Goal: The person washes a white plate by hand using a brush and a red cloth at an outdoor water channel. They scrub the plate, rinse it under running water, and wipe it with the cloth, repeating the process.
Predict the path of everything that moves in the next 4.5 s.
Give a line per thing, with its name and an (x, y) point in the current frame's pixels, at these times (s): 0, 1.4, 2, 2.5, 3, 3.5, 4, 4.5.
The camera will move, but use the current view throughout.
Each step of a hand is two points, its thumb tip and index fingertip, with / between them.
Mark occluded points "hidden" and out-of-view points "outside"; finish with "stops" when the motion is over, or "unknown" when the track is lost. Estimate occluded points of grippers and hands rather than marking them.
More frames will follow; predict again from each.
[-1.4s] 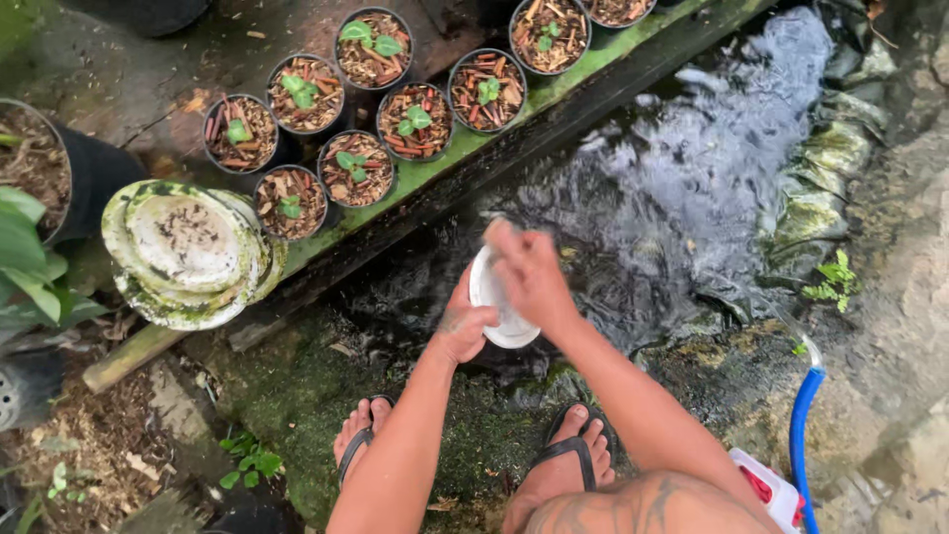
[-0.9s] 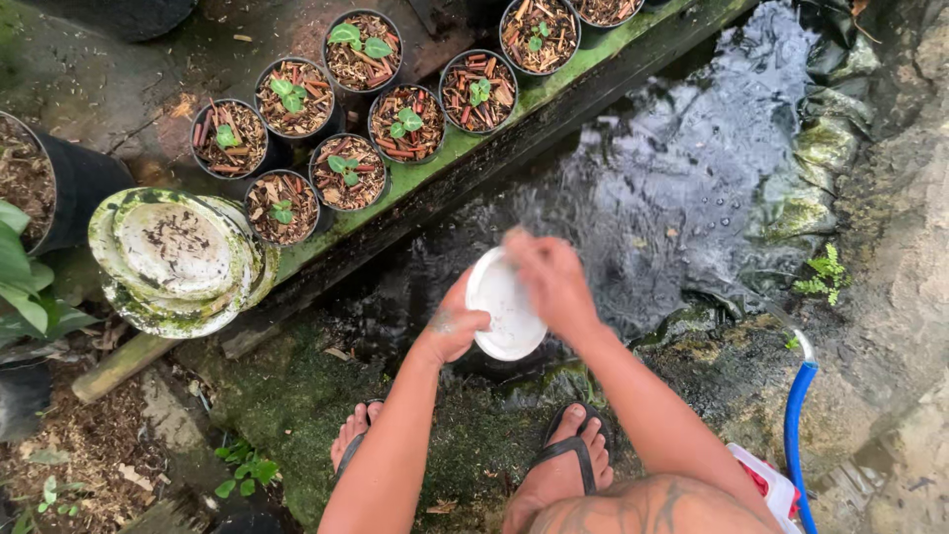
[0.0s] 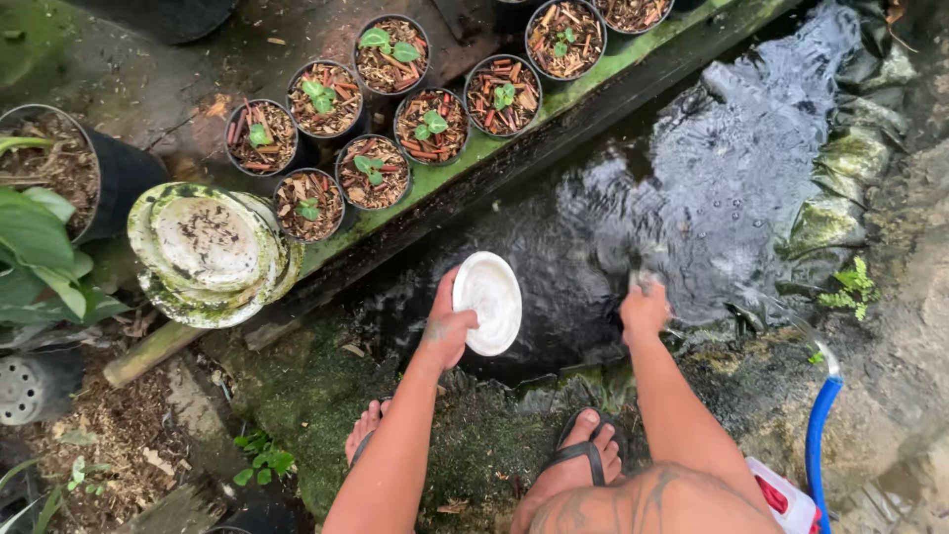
white plate: (488, 303) (509, 294) (497, 282) (471, 273) (501, 300) (519, 287) (536, 287) (551, 278)
wooden scrub brush: (644, 282) (561, 277) (550, 269) (634, 285) (509, 255) (558, 277) (561, 282) (583, 274)
left hand: (475, 323)/(467, 270) (489, 320)/(492, 267) (505, 304)/(470, 261) (461, 299)/(457, 251) (493, 307)/(497, 260) (512, 288)/(509, 255) (531, 285)/(520, 251) (513, 296)/(514, 252)
right hand: (629, 277)/(636, 263) (554, 284)/(557, 258) (525, 286)/(554, 256) (613, 280)/(622, 269) (519, 284)/(516, 258) (537, 290)/(555, 252) (537, 309)/(549, 273) (560, 296)/(576, 265)

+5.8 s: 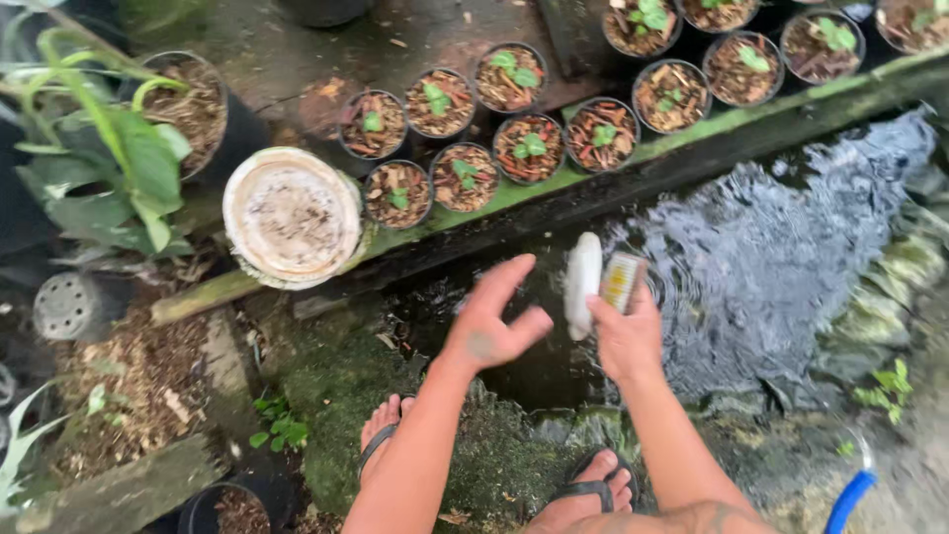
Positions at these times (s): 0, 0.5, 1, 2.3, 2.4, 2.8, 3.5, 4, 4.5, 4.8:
white plate: (583, 285) (527, 309) (542, 307) (547, 310) (546, 313) (577, 320) (579, 320) (573, 321) (559, 313) (542, 313)
wooden scrub brush: (621, 282) (638, 298) (555, 330) (609, 317) (592, 303) (623, 273) (572, 289) (624, 299) (608, 322) (669, 333)
left hand: (527, 312)/(516, 268) (508, 327)/(506, 282) (516, 328)/(541, 305) (517, 329)/(542, 303) (523, 321)/(541, 286) (560, 335)/(579, 283) (562, 328)/(575, 285) (547, 301)/(543, 276) (540, 329)/(536, 284) (525, 322)/(519, 280)
right hand: (593, 300)/(614, 270) (650, 291)/(646, 290) (576, 316)/(554, 310) (618, 312)/(616, 302) (603, 304)/(604, 285) (601, 298)/(613, 267) (590, 316)/(594, 283) (606, 310)/(623, 290) (626, 315)/(618, 313) (668, 320)/(668, 312)

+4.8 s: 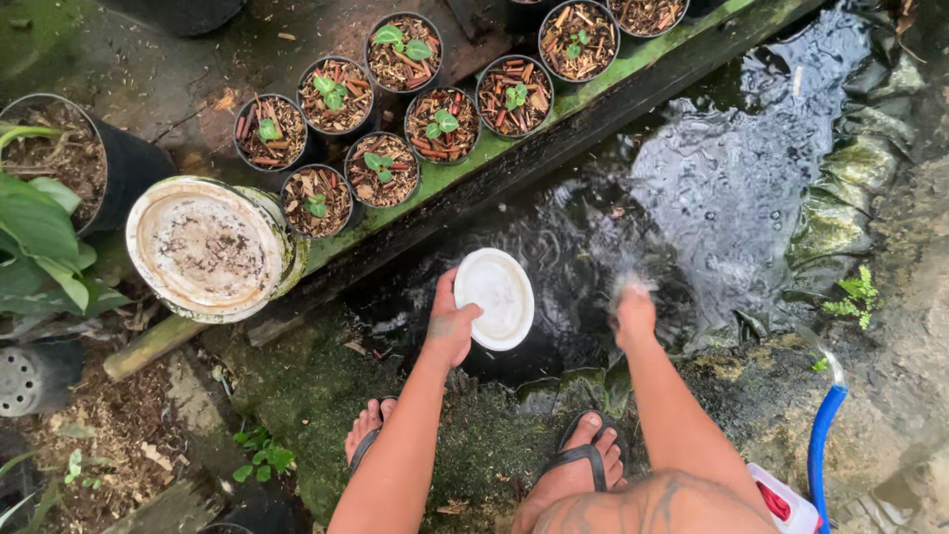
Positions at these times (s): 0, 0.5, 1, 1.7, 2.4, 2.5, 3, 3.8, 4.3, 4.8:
white plate: (494, 298) (520, 304) (518, 309) (494, 273) (523, 287) (515, 292) (547, 304) (592, 287) (549, 290) (545, 320)
wooden scrub brush: (627, 291) (534, 249) (565, 276) (555, 279) (487, 271) (549, 246) (571, 245) (902, 451) (864, 450) (864, 450)
red cloth: (776, 501) (776, 501) (776, 501) (776, 501) (776, 501) (776, 501) (776, 501) (776, 501) (766, 494) (880, 523)
left hand: (478, 311)/(466, 269) (512, 319)/(518, 268) (497, 309)/(507, 269) (488, 307)/(466, 261) (502, 319)/(501, 269) (503, 322)/(503, 266) (528, 320)/(543, 266) (600, 259)/(596, 253) (533, 300)/(526, 271) (525, 328)/(515, 314)
right hand: (623, 278)/(623, 270) (535, 277)/(534, 244) (570, 270)/(568, 254) (552, 290)/(565, 266) (511, 304)/(509, 269) (541, 278)/(547, 241) (579, 287)/(579, 248) (911, 479)/outside (806, 515)/(810, 506) outside/(898, 521)

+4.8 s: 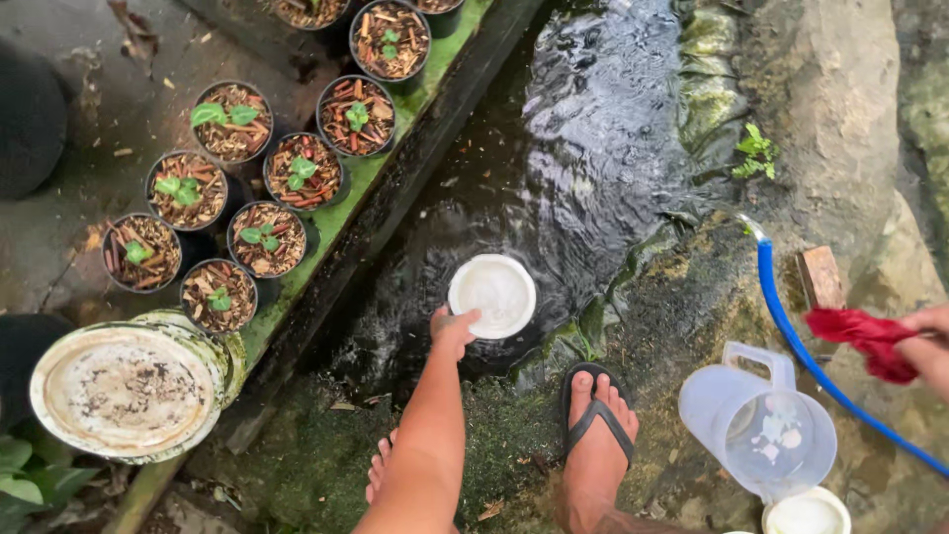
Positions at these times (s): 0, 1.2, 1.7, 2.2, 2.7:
white plate: (492, 295) (429, 281) (435, 288) (444, 281) (447, 294)
red cloth: (864, 340) (414, 254) (426, 278) (428, 287) (445, 261)
left hand: (477, 311)/(464, 303) (392, 307)/(390, 256) (389, 285)/(414, 260) (394, 279)/(425, 254) (400, 284)/(435, 262)
right hand: (864, 345)/(857, 335) (431, 286)/(410, 256) (427, 322)/(409, 291) (448, 323)/(427, 310) (451, 302)/(429, 288)

